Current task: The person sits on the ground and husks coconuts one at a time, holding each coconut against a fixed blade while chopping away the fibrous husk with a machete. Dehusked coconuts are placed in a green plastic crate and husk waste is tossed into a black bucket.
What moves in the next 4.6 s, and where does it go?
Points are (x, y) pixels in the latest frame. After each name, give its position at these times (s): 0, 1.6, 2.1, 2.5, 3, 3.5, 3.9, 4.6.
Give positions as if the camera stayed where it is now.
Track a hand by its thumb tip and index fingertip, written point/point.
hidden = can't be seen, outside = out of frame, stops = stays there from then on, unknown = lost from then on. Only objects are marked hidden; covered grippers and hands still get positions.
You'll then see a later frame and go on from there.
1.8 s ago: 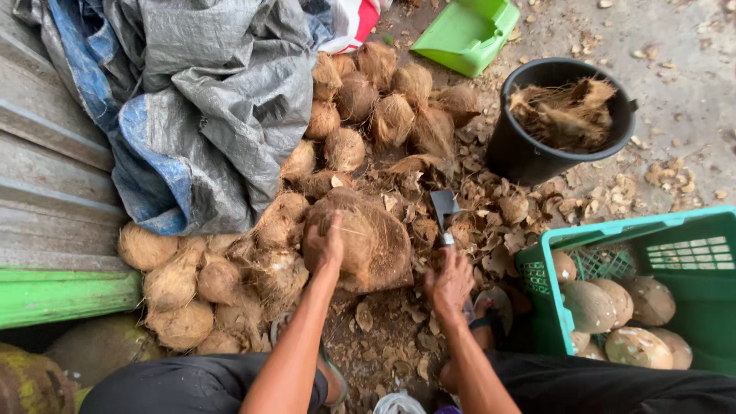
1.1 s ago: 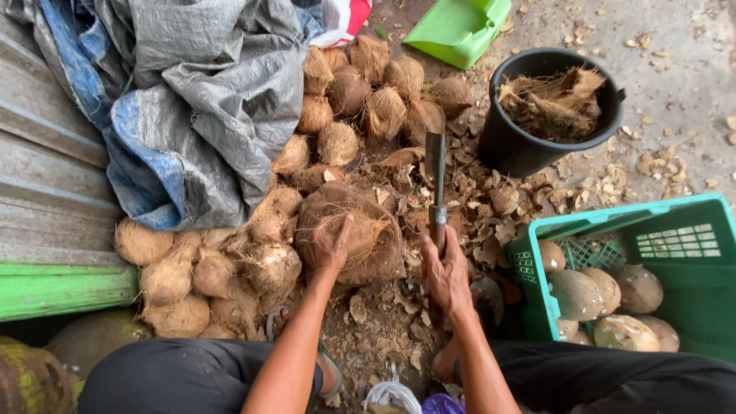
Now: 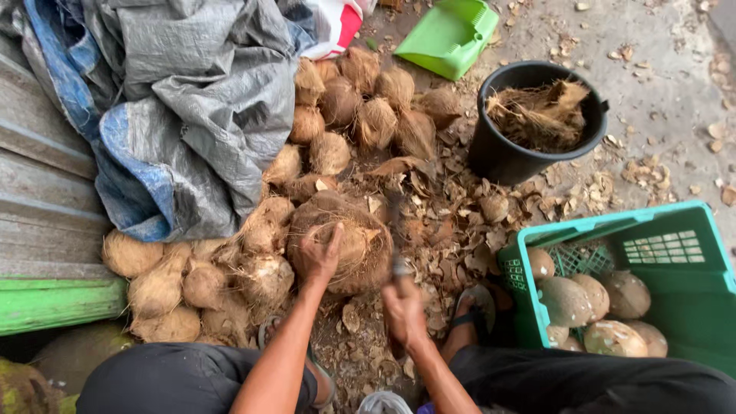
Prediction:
metal cleaver with wooden handle: (398, 255) (410, 258) (411, 250) (412, 250) (422, 230) (426, 237) (404, 252) (387, 251)
brown fibrous coconut: (343, 247) (334, 235) (339, 243) stops
left hand: (345, 228)/(321, 226) (341, 227)/(315, 216) (338, 233)/(319, 215) (331, 224)/(320, 224) (326, 217)/(325, 223) (327, 221)/(324, 224) stops
right hand: (392, 279)/(390, 291) (447, 236)/(439, 224) (394, 283)/(416, 268) (406, 290)/(422, 266) (407, 274)/(411, 274) (397, 278)/(398, 287) (381, 282)/(387, 291) (378, 280)/(387, 292)

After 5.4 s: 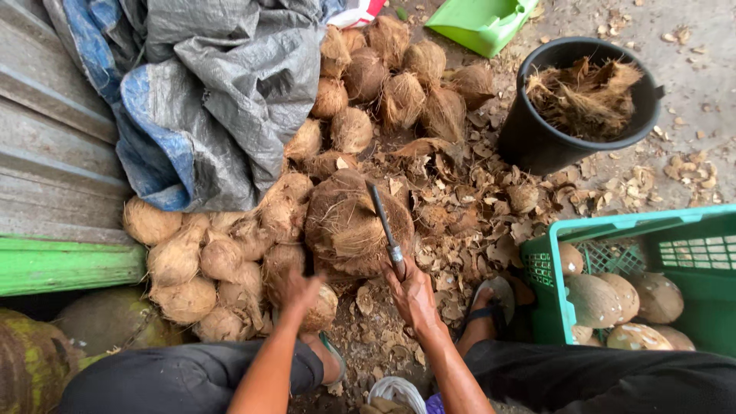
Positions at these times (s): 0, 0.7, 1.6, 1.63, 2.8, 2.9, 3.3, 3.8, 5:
large coconut with shaggy pale and reddish husk: (312, 307) (231, 273) (185, 209) stops
left hand: (321, 272)/(297, 260) (255, 271)/(226, 238) (327, 196)/(312, 184) (336, 191)/(317, 181) (348, 201)/(342, 206) (352, 199)/(342, 205) (348, 195)/(340, 204) (346, 191)/(335, 201) (351, 194)/(348, 208)

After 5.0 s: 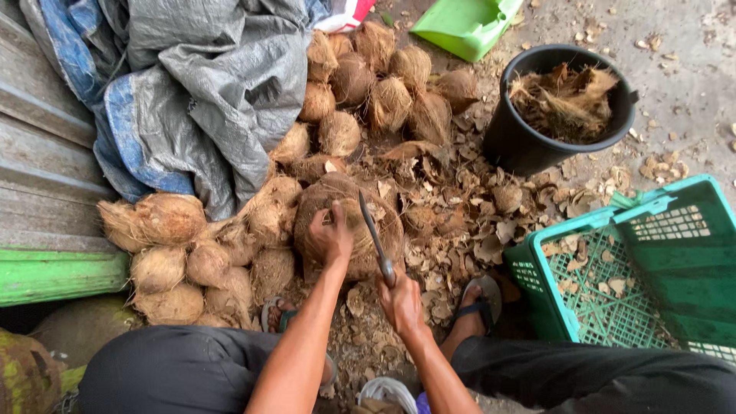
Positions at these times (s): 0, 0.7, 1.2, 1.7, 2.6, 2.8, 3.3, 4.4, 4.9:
metal cleaver with wooden handle: (381, 253) (388, 253) (389, 249) (387, 248) (405, 237) (383, 262) (406, 246) (390, 249) (396, 250)
right hand: (382, 273)/(388, 286) (388, 273)/(389, 281) (387, 268)/(388, 283) (379, 277)/(384, 289) (393, 271)/(395, 281) (377, 277)/(381, 289) (403, 274)/(410, 290) (389, 270)/(390, 281) (384, 276)/(389, 284)

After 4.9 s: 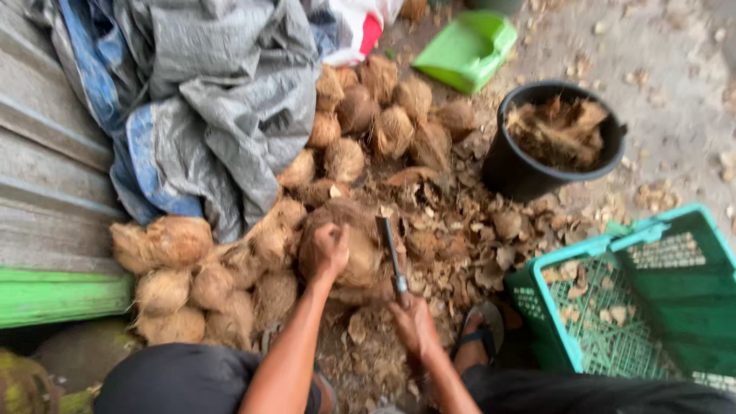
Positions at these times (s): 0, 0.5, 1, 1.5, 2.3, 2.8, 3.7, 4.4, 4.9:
metal cleaver with wooden handle: (398, 274) (405, 264) (424, 261) (390, 280) (390, 285) (402, 269) (414, 265) (400, 265) (422, 252)
brown fibrous coconut: (348, 253) (345, 256) (347, 255) (347, 257) (346, 261) (340, 260) (346, 257) (338, 266) (339, 260)
left hand: (347, 222)/(340, 236) (337, 234)/(336, 245) (336, 232)/(333, 242) (339, 233)/(332, 242) (331, 240)/(324, 235) (325, 227)/(327, 235) (331, 238)/(331, 244) (338, 246)/(319, 240) (332, 240)/(329, 232)
right hand: (387, 299)/(391, 307) (398, 297)/(401, 305) (395, 294)/(399, 312) (386, 304)/(389, 318) (384, 313)/(398, 325) (387, 301)/(389, 314) (388, 298)/(393, 314) (391, 293)/(399, 303) (393, 293)/(399, 312)

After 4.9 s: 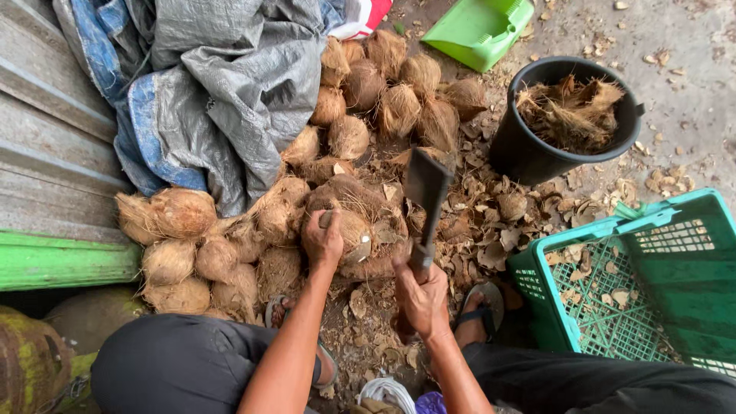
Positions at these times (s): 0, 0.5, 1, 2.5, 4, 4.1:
metal cleaver with wooden handle: (427, 230) (404, 250) (386, 259) stops
left hand: (337, 217)/(334, 209) (337, 211)/(326, 214) (333, 214)/(326, 215) (332, 209)/(333, 225) (329, 214)/(324, 215) (326, 216)/(323, 215)
right hand: (396, 270)/(402, 288) (387, 279)/(392, 288) (377, 280)/(387, 296) (375, 276)/(383, 293) (374, 285)/(382, 288) (377, 284)/(385, 282)

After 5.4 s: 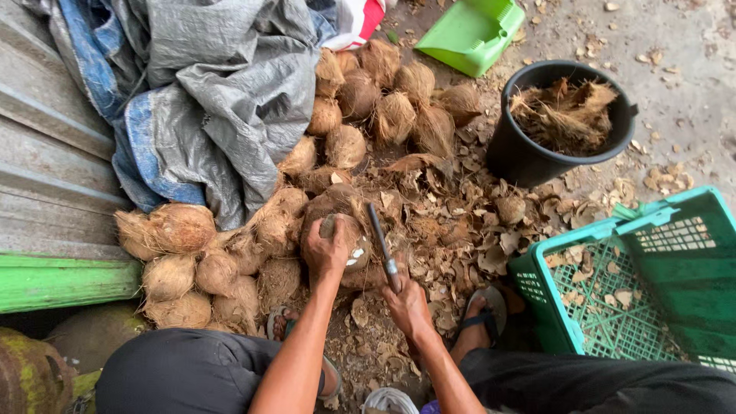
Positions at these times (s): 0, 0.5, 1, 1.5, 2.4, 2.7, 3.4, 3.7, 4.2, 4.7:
metal cleaver with wooden handle: (388, 259) (377, 267) (370, 267) (382, 262) (383, 268) (381, 268) (392, 259) (414, 243) (383, 260) (400, 251)
brown fibrous coconut: (344, 243) (336, 243) (324, 246) (340, 245) (340, 244) (337, 241) (353, 242) stops
left hand: (340, 217)/(329, 223) (332, 219)/(318, 222) (324, 223)/(315, 229) (342, 225)/(325, 224) (332, 222)/(322, 223) (352, 231)/(311, 224) (350, 220)/(339, 216) stops
right hand: (382, 280)/(389, 297) (374, 293)/(379, 303) (371, 295)/(379, 305) (383, 281)/(388, 295) (382, 295)/(389, 302) (380, 295)/(384, 297) (387, 280)/(396, 297) (396, 276)/(402, 294) (384, 282)/(394, 297) (392, 279)/(397, 285)

